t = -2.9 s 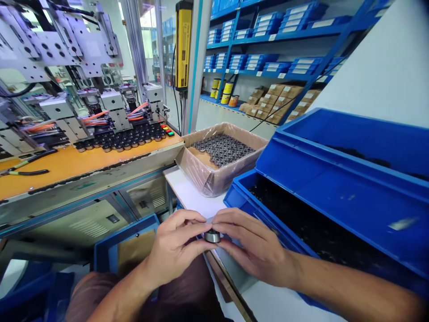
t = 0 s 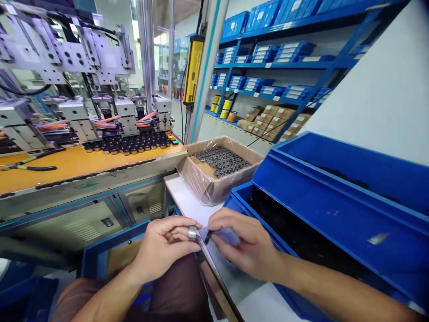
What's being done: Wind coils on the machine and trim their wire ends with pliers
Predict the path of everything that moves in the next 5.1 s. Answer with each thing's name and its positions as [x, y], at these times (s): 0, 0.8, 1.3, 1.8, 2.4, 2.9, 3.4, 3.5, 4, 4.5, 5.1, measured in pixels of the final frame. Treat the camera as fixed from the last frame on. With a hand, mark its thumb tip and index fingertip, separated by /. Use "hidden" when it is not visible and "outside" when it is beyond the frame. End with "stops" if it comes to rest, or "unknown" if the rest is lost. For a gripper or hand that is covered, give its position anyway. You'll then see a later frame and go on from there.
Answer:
metal stator core: [192, 233] [205, 235] [206, 237] [211, 240] [203, 235] [211, 236] [199, 232] [201, 234] [214, 236] [212, 237] [218, 241]
black plastic end cap: [208, 237] [212, 236] [211, 239] [211, 234] [201, 231] [206, 235] [194, 232] [196, 234] [210, 236] hidden hidden
black plastic end cap: hidden hidden hidden hidden hidden hidden hidden [240, 221] [221, 237] [218, 239] [218, 236]
left hand: [201, 247]/[199, 223] [214, 250]/[210, 223] [214, 254]/[209, 226] [214, 248]/[215, 231] [211, 244]/[201, 235] [222, 249]/[220, 234] [210, 248]/[205, 226] [212, 251]/[208, 228] [223, 254]/[221, 226] [223, 255]/[220, 225] [218, 250]/[221, 233]
right hand: [215, 229]/[211, 229] [218, 239]/[212, 229] [218, 244]/[212, 236] [227, 239]/[216, 233] [305, 163]/[302, 164] unknown

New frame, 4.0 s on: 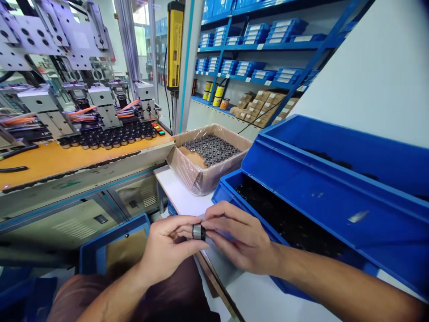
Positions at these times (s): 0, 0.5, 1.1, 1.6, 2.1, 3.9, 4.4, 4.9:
black plastic end cap: [203, 233] [200, 234] [200, 232] [201, 223] [200, 220] hidden hidden hidden
left hand: [206, 249]/[203, 221] [206, 250]/[202, 220] [201, 246]/[203, 229] [195, 229]/[200, 215] [195, 227]/[197, 217] [189, 146]/[185, 143] [196, 156]/[193, 153] [188, 192]/[186, 177]
right hand: [212, 232]/[203, 229] [207, 237]/[200, 230] [211, 237]/[199, 231] [208, 232]/[202, 226] [205, 229]/[199, 220] unknown

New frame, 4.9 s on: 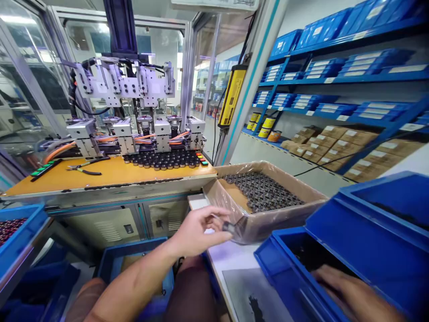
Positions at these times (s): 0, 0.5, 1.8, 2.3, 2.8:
metal stator core: [228, 227] [206, 274] [234, 292] stops
black plastic end cap: hidden [235, 283] [243, 299] stops
left hand: [234, 235]/[232, 216] [210, 288]/[211, 271] outside/[240, 281] stops
right hand: [318, 280]/[308, 279] [250, 290]/[244, 288] [251, 303]/[245, 289] [253, 303]/[246, 290] [252, 307]/[245, 294]

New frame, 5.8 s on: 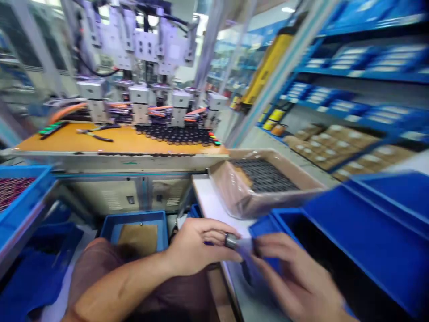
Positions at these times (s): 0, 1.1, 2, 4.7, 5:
metal stator core: [232, 241] [262, 256] [262, 245] hidden hidden
black plastic end cap: [227, 240] [257, 254] hidden hidden hidden
black plastic end cap: [255, 246] [269, 259] [261, 238] hidden hidden
left hand: [250, 268]/[243, 238] [269, 276]/[265, 242] [251, 240]/[257, 227] [262, 178]/[260, 176] [228, 214]/[222, 199]
right hand: [260, 256]/[260, 258] [272, 267]/[269, 250] [273, 252]/[270, 241] unknown

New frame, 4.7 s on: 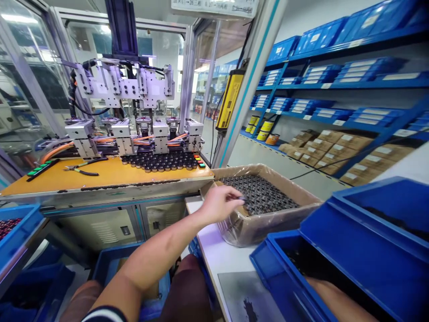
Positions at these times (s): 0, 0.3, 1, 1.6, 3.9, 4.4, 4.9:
metal stator core: hidden [201, 242] [220, 285] [231, 290] [210, 275] [231, 293] [233, 293]
black plastic end cap: hidden hidden [242, 300] [242, 297] [205, 272] hidden hidden
left hand: [243, 203]/[243, 201] [202, 254]/[198, 235] [231, 316]/[230, 279] [242, 321]/[236, 279] [218, 294]/[217, 268] outside/[242, 282] outside/[246, 284]

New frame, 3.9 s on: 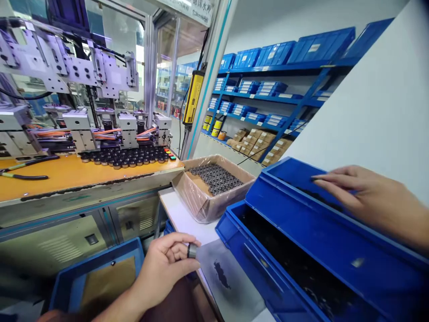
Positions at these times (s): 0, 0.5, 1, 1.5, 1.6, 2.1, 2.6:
metal stator core: [193, 251] [211, 258] [213, 258] [214, 260] [213, 259] [212, 259] [222, 265]
left hand: [201, 264]/[198, 244] [224, 279]/[218, 247] [222, 279]/[222, 247] [220, 281]/[220, 250] [218, 278]/[218, 248] [216, 277]/[216, 248] [218, 276]/[223, 253]

